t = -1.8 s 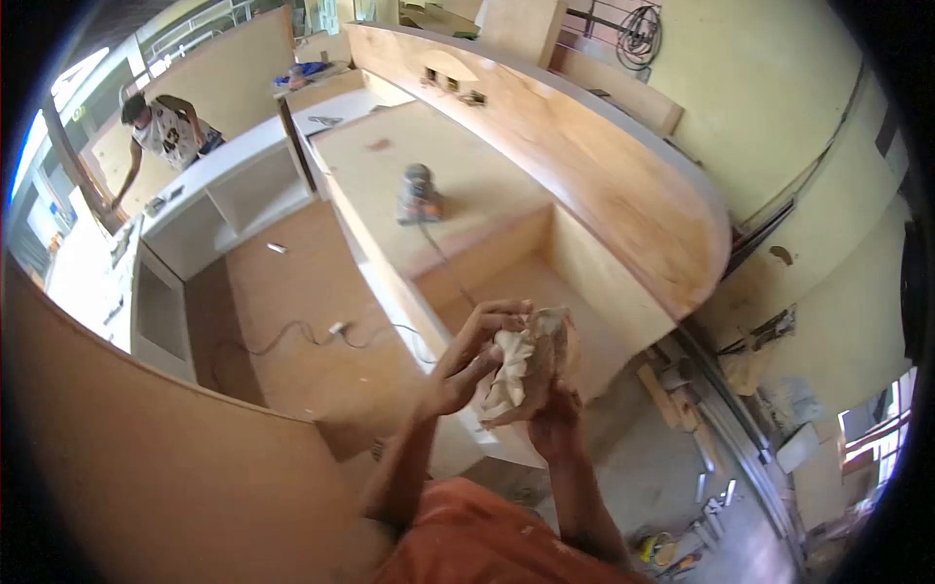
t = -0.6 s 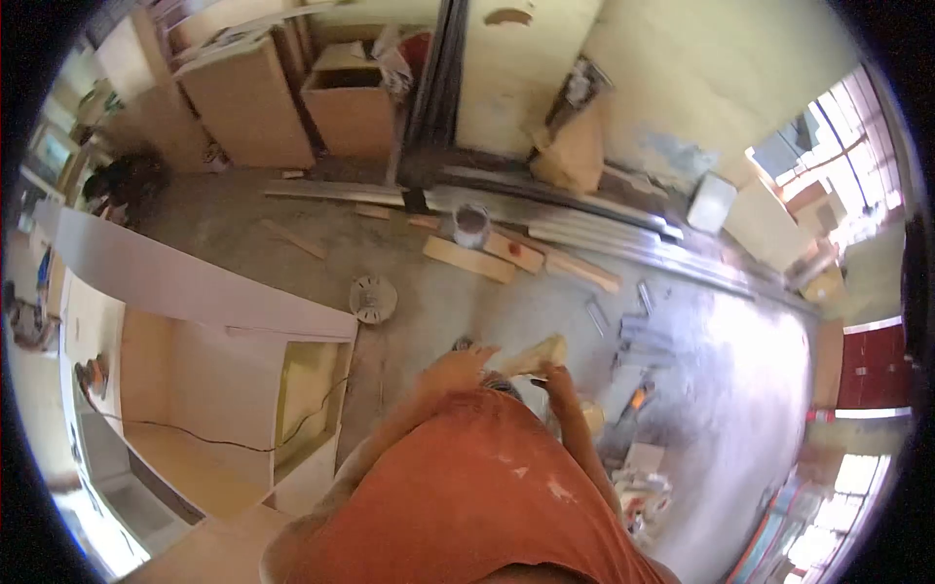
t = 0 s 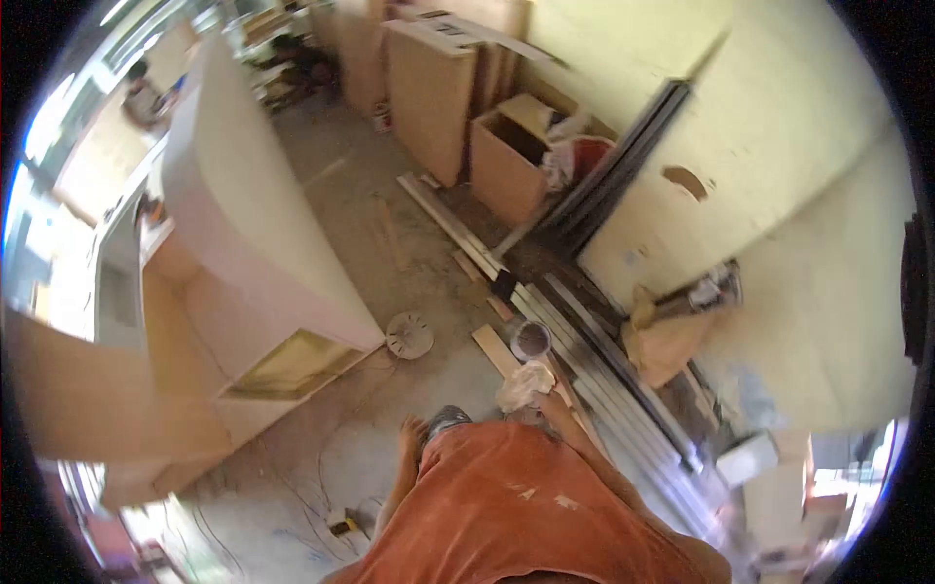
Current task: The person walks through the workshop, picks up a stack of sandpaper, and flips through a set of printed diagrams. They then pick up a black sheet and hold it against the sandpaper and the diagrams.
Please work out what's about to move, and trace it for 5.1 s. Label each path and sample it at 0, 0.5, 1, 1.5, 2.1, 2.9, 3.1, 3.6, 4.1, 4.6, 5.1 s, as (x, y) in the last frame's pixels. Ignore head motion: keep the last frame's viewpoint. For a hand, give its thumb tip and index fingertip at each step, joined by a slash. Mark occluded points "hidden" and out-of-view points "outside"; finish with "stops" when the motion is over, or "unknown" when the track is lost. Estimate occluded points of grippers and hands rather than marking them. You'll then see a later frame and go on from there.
crumpled beige rag: (523, 385) (539, 378) (506, 202) (533, 110) (533, 110) hidden hidden hidden hidden hidden hidden
left hand: (414, 421)/(418, 416) (440, 474)/(442, 470) (396, 367)/(401, 368) (383, 340)/(388, 344) (446, 421)/(462, 421) (432, 522)/(451, 509) (411, 539)/(431, 530) (333, 540)/(346, 539) (242, 578)/(250, 570) (239, 563)/(247, 562) (146, 552)/(149, 549)
right hand: (526, 396)/(528, 389) (526, 364)/(527, 366) (513, 168)/(506, 172) (495, 213)/(495, 215) (530, 295)/(517, 299) (415, 418)/(422, 412) (382, 446)/(388, 438) (333, 471)/(339, 460) (163, 494)/(171, 500) (189, 518)/(195, 512) (99, 516)/(100, 515)

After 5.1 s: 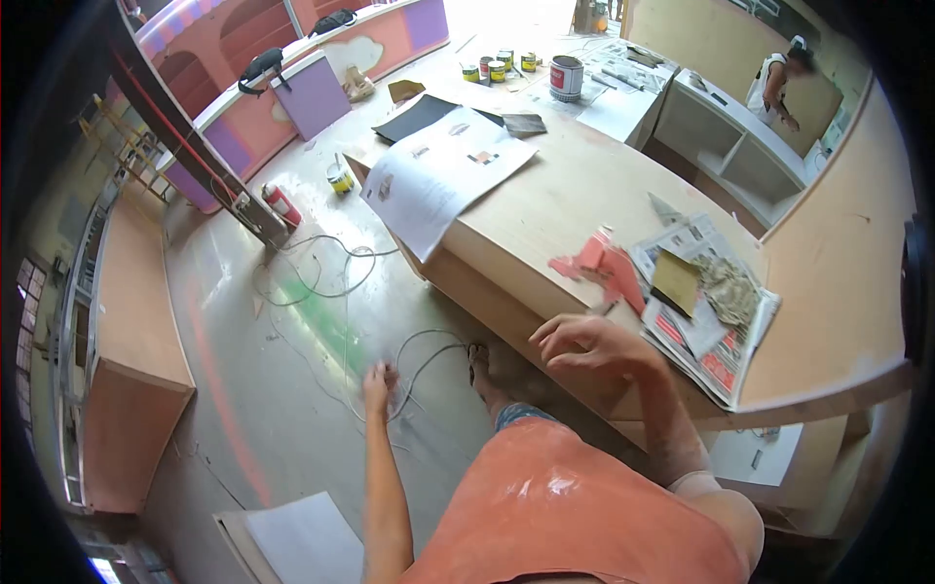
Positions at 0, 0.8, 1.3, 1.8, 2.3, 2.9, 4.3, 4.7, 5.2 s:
black sandpaper sheet with clean olive printed back: (416, 117) (416, 117) (407, 102) (368, 59) (407, 93) (440, 122) (401, 121) (382, 121) (408, 118)
white printed diagram sheets: (441, 171) (441, 171) (436, 162) (440, 170) (456, 152) stops
left hand: (380, 363)/(390, 366) (384, 134)/(392, 132) (382, 107)/(387, 104) (343, 55)/(338, 49) (347, 77)/(359, 71) (397, 111)/(412, 112) (397, 113)/(406, 121) (375, 113)/(392, 121) (396, 112)/(409, 116)
right hand: (555, 361)/(550, 358) (449, 184)/(452, 184) (398, 168)/(412, 148) (410, 169)/(426, 145) (447, 108)/(460, 103) (474, 119)/(488, 115) (396, 108)/(425, 105) (379, 107)/(403, 101) (419, 105)/(444, 101)

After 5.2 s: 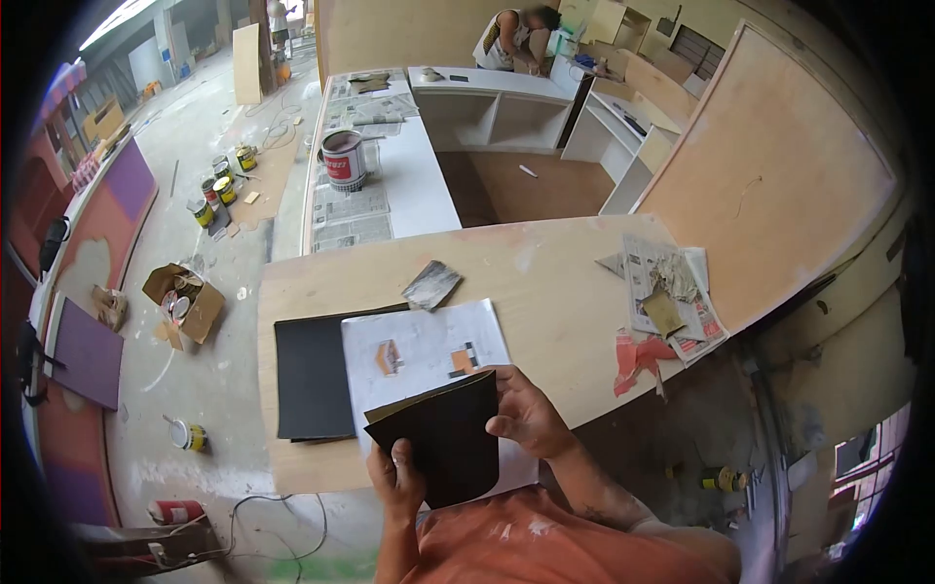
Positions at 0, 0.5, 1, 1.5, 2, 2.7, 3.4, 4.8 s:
black sandpaper sheet with clean olive printed back: (443, 437) (590, 375) (594, 368) (589, 369) (555, 372) (387, 334) (251, 378) hidden
left hand: (395, 437)/(399, 419) (562, 371)/(557, 365) (564, 358)/(558, 352) (559, 360)/(553, 359) (548, 388)/(510, 366) (283, 518)/(291, 509) (170, 479)/(177, 476) (195, 195)/(204, 191)
right hand: (488, 423)/(475, 375) (614, 337)/(605, 323) (624, 328)/(615, 320) (602, 322)/(600, 314) (565, 314)/(558, 307) (472, 267)/(424, 236) (194, 316)/(199, 300) (262, 255)/(262, 261)

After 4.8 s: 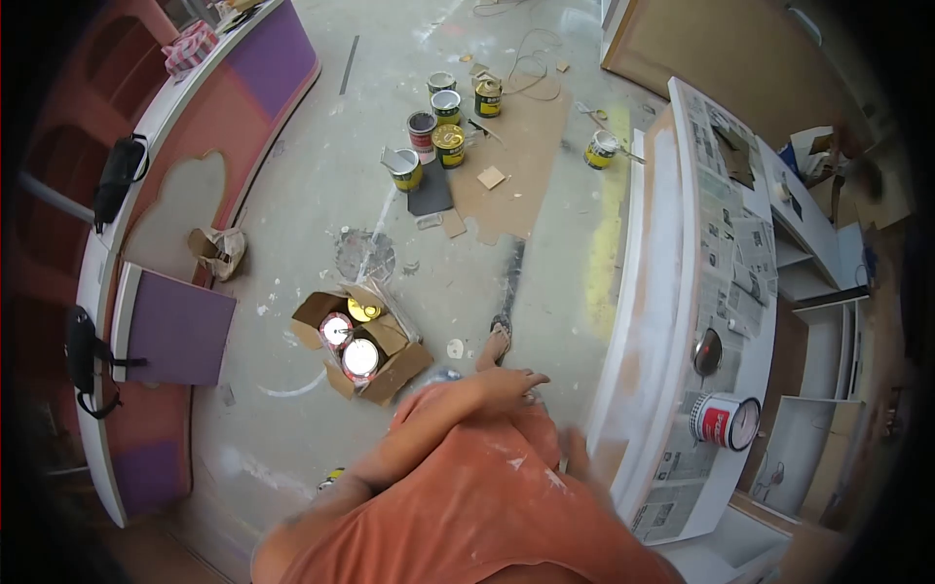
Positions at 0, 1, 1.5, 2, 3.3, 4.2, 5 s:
black sandpaper with stained brown back: (430, 190) (430, 190) (430, 190) (430, 190) (435, 178) (527, 65) (623, 159)
left hand: (528, 401)/(542, 380) (450, 129)/(449, 136) (491, 81)/(492, 88) (420, 162)/(415, 175) (438, 201)/(436, 205) (456, 67)/(460, 65) (595, 117)/(604, 119)
right hand: (562, 431)/(557, 436) (564, 238)/(563, 244) (498, 32)/(495, 36) (576, 178)/(575, 188) (447, 176)/(445, 175) (517, 92)/(513, 92) (614, 208)/(593, 192)

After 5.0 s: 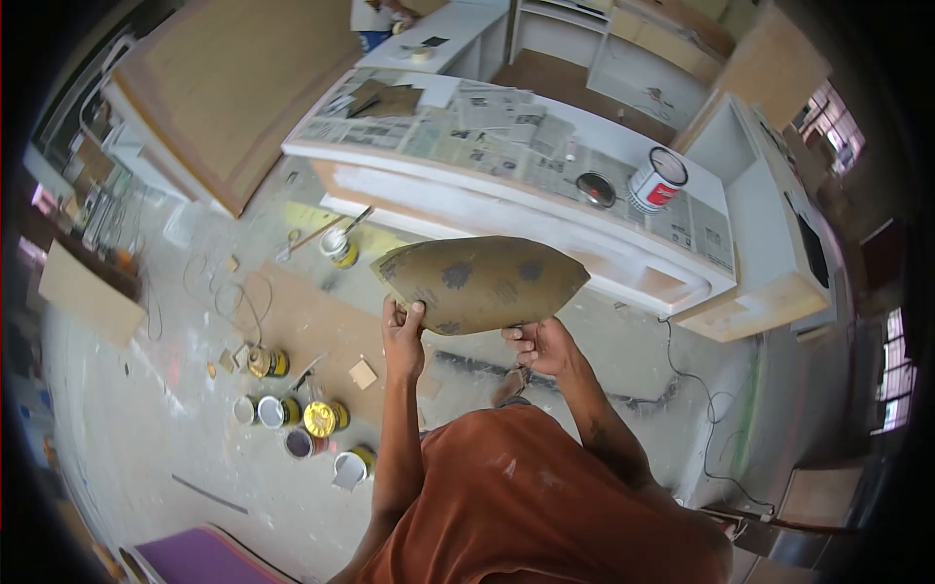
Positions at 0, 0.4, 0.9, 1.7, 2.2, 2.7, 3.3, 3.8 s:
black sandpaper with stained brown back: (482, 283) (617, 238) (670, 234) (791, 302) (821, 269) (841, 285) (844, 300) (836, 255)
left hand: (420, 304)/(414, 288) (557, 230)/(556, 221) (638, 191)/(644, 199) (783, 263)/(776, 269) (804, 239)/(803, 245) (841, 268)/(833, 273) (848, 288)/(843, 284) (844, 254)/(833, 254)
right hand: (530, 303)/(513, 324) (663, 284)/(642, 283) (703, 274)/(700, 269) (808, 335)/(810, 336) (832, 300)/(838, 293) (851, 314)/(849, 308) (851, 326)/(849, 318) (847, 271)/(842, 263)

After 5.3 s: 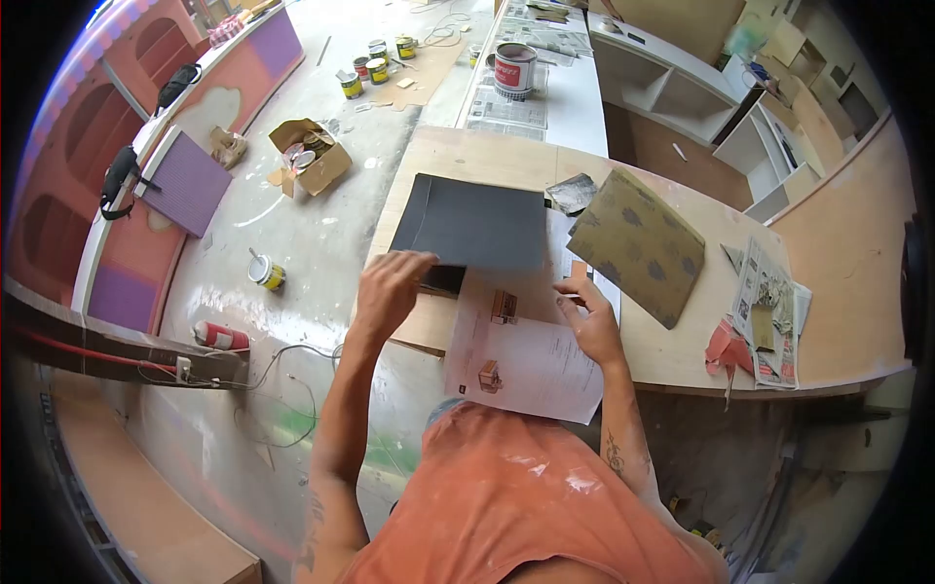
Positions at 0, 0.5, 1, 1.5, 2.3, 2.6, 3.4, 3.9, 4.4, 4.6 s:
black sandpaper sheet with clean olive printed back: (473, 223) (503, 248) (584, 264) (684, 299) (696, 287) (710, 284) stops
white printed diagram sheets: (526, 328) (526, 328) (526, 328) (526, 328) (550, 338) (603, 306) (565, 305) (577, 306) (607, 293) (599, 295)
left hand: (422, 267)/(429, 257) (414, 269)/(420, 261) (587, 300)/(568, 267) (676, 313)/(667, 286) (456, 376)/(450, 360) (524, 364)/(527, 344) (565, 368)/(570, 366) (559, 368)/(573, 363) (492, 376)/(498, 368) (480, 373)/(476, 367)
right hand: (564, 300)/(560, 288) (571, 254)/(578, 239) (599, 302)/(585, 260) (690, 321)/(695, 290) (762, 302)/(765, 287) (664, 302)/(660, 266) (640, 282)/(646, 260) (644, 283)/(646, 263) (668, 290)/(665, 261) (665, 291)/(662, 264)

